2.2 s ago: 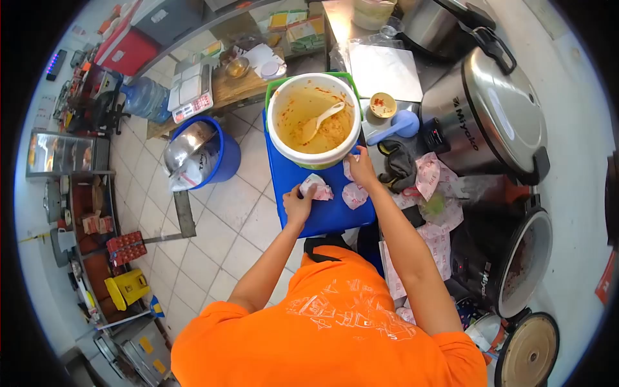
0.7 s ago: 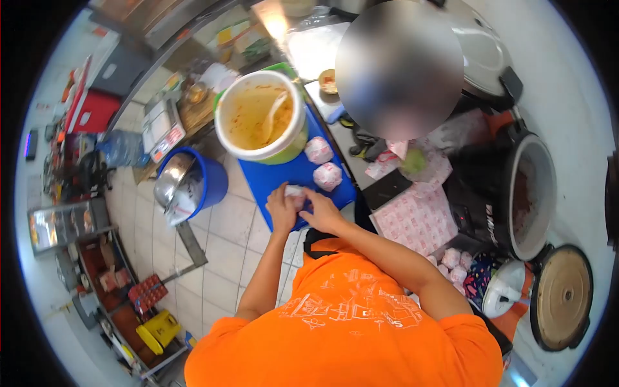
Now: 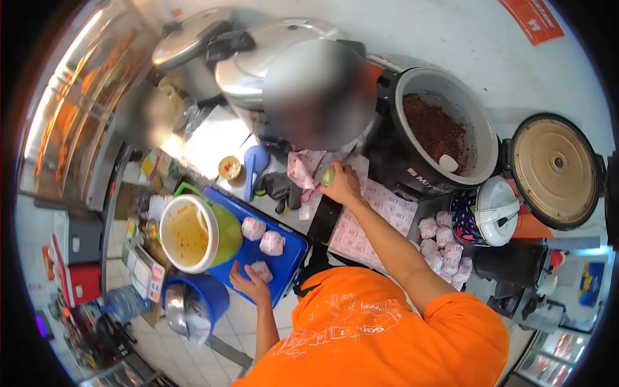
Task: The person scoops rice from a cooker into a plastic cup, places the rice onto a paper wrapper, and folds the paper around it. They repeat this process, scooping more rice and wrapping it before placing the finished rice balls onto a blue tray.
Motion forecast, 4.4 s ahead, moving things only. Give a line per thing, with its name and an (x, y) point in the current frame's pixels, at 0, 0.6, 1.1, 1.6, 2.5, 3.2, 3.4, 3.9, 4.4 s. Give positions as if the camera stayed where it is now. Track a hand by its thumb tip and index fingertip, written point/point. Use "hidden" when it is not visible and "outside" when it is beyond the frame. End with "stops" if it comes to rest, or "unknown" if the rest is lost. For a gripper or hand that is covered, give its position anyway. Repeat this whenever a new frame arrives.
green plastic cup: (328, 176) (359, 241) (371, 236) (457, 116) (427, 164) (455, 125) (457, 118) (445, 121) (444, 111)
white rice paddle: (448, 164) (448, 164) (443, 177) (510, 133) (489, 211) (461, 127) (455, 128) (465, 121) (442, 119)
left hand: (247, 266)/(236, 264) (360, 223)/(367, 217) (374, 210)/(379, 216) (467, 107)/(462, 102) (446, 172)/(438, 168) (465, 95)/(466, 108) (464, 89)/(465, 105) (452, 86)/(457, 102) (462, 89)/(456, 96)
right hand: (323, 189)/(331, 166) (438, 190)/(436, 189) (437, 168)/(443, 175) (509, 147)/(511, 142) (502, 225)/(504, 213) (474, 147)/(484, 127) (475, 148)/(480, 128) (500, 139)/(496, 125) (472, 139)/(472, 123)

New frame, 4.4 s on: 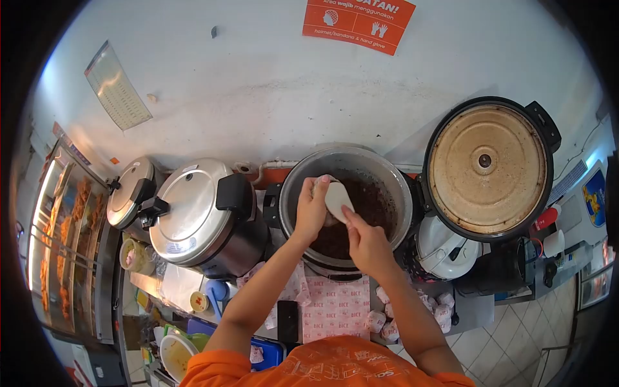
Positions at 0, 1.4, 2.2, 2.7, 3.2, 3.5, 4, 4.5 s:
green plastic cup: (328, 201) (345, 314) (333, 308) (278, 281) stops
white rice paddle: (339, 201) (355, 217) stops
left hand: (324, 178)/(327, 184) (321, 304)/(325, 303) (311, 293)/(313, 280) (288, 303)/(285, 295) (321, 295)/(319, 277) (320, 299)/(321, 283) (326, 293)/(323, 286) (316, 300)/(314, 296)
right hand: (350, 227)/(345, 209) (352, 303)/(336, 305) (332, 321)/(330, 300) (287, 301)/(288, 283) (358, 294)/(357, 282) (355, 296)/(356, 289) (362, 295)/(366, 278) (357, 298)/(361, 291)

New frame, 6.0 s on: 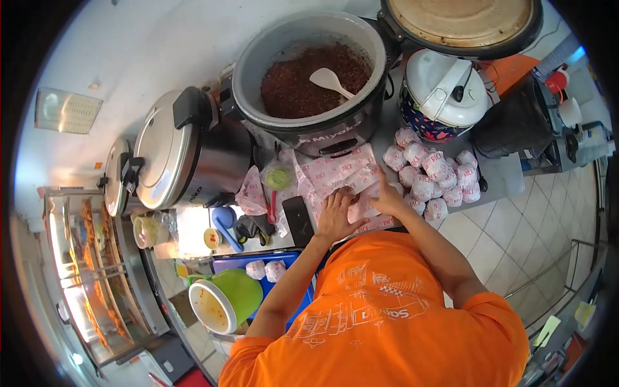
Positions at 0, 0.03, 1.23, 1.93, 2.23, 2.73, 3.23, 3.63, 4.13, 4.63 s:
printed paper wrapper with rice portion: (358, 205) (360, 205) (338, 177) (346, 193) (344, 189) (344, 189) (344, 201) (340, 204) (326, 207) (310, 224)
left hand: (362, 216)/(354, 194) (364, 217)/(355, 196) (335, 199)/(329, 192) (338, 209)/(334, 202) (334, 203)/(335, 199) (333, 194)/(331, 190) (316, 187)/(334, 194) (303, 189)/(324, 201) (289, 196)/(311, 192) (285, 210)/(299, 194)
right hand: (370, 197)/(380, 166) (369, 199)/(379, 167) (360, 177)/(367, 176) (366, 199)/(365, 193) (364, 189)/(362, 189) (359, 184)/(357, 180) (348, 188)/(342, 183) (344, 186)/(340, 185) (316, 182)/(315, 194) (290, 218)/(287, 224)

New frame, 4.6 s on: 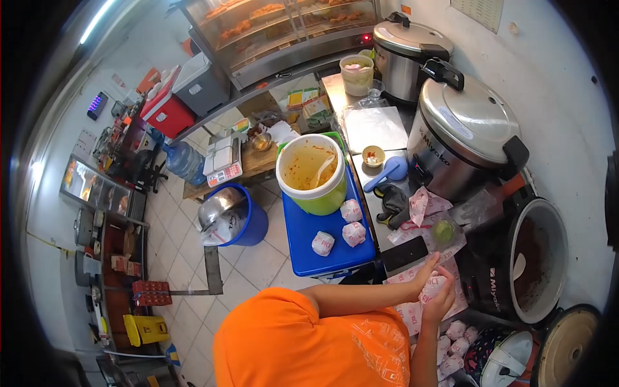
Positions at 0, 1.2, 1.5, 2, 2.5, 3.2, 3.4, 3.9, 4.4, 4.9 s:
green plastic cup: (444, 231) (441, 226) (445, 229) (420, 278) (413, 270) (411, 274) (457, 245) (548, 260) (518, 274) (509, 272)
white rice paddle: (519, 266) (519, 266) (519, 266) (519, 266) (518, 268) (531, 254) (518, 262) (519, 344) (473, 363) (470, 371)
printed paper wrapper with rice portion: (432, 287) (308, 228) (315, 224) stops
left hand: (432, 254)/(443, 263) (302, 219)/(304, 215) (334, 228)/(322, 215) (432, 268)/(434, 273) (420, 256)/(423, 260) (424, 268)/(417, 271) (471, 227)/(463, 239) (549, 266)/(553, 257) (512, 283)/(516, 279) (505, 282)/(510, 274)
right hand: (450, 279)/(437, 271) (432, 231)/(449, 219) (431, 231)/(451, 222) (503, 279)/(501, 270) (505, 287)/(502, 286) (535, 262)/(534, 263) (524, 276)/(524, 274) (514, 362)/(517, 357) (469, 379)/(470, 374) (468, 385)/(470, 379)

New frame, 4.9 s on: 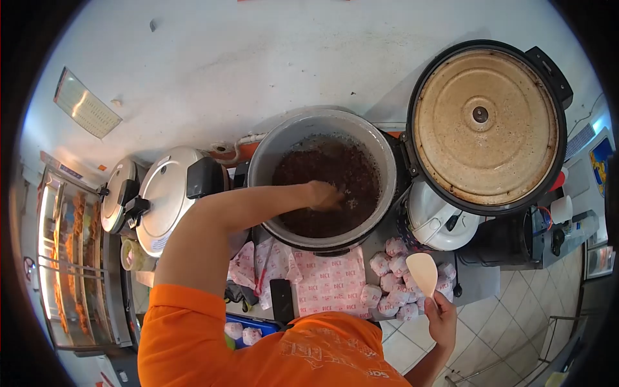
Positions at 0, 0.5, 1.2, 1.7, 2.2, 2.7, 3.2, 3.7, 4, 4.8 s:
green plastic cup: (330, 201) (333, 204) (320, 176) (306, 184) (301, 175) (282, 159) (307, 257) (344, 273) (330, 283) (276, 273)
white rice paddle: (424, 276) (409, 223) (332, 177) (325, 177) (334, 169) (308, 168) (345, 186) stops
left hand: (338, 210)/(336, 197) (335, 187)/(339, 193) (302, 149)/(311, 154) (290, 152)/(310, 163) (279, 152)/(289, 157) (264, 147)/(272, 153) (242, 255)/(290, 243) (318, 297)/(313, 295) (305, 296)/(306, 291) (298, 302)/(294, 301)
right hand: (427, 301)/(424, 292) (417, 260)/(418, 240) (333, 204)/(331, 187) (331, 205)/(329, 190) (342, 196)/(339, 183) (306, 209)/(312, 194) (315, 256)/(308, 236) (338, 277)/(338, 262) (318, 293)/(319, 277) (275, 291)/(266, 268)

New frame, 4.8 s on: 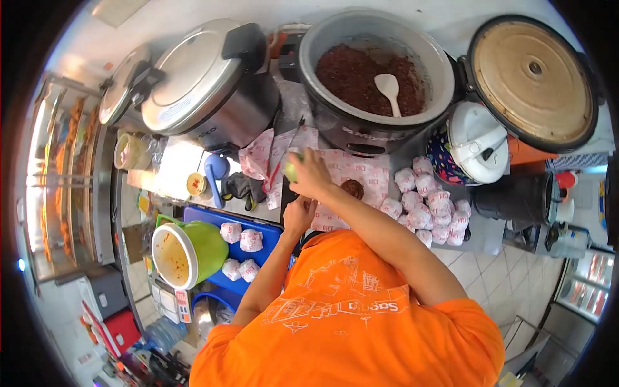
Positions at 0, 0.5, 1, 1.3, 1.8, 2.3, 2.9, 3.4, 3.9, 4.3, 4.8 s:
green plastic cup: (293, 168) (290, 154) stops
printed paper wrapper with rice portion: (352, 189) (351, 193) (352, 193) (351, 192) (351, 193) (352, 194) (353, 194) (359, 201) (362, 209) (367, 209) (357, 202)
left hand: (314, 202)/(309, 202) (335, 164)/(336, 151) (332, 170)/(333, 160) (337, 168)/(332, 158) (331, 167)/(326, 161) (332, 171)/(328, 169) (327, 183)/(341, 175) (340, 207)/(357, 193) (363, 228)/(363, 194) (357, 216)/(359, 205) (351, 211)/(346, 194)
right hand: (295, 183)/(290, 155) (377, 172)/(380, 162) (376, 179)/(377, 172) (378, 179)/(377, 169) (377, 179)/(378, 171) (373, 179)/(375, 170) (372, 180)/(385, 164) (372, 191)/(378, 179) (369, 202)/(385, 168) (374, 200)/(389, 166) (368, 209)/(369, 202)

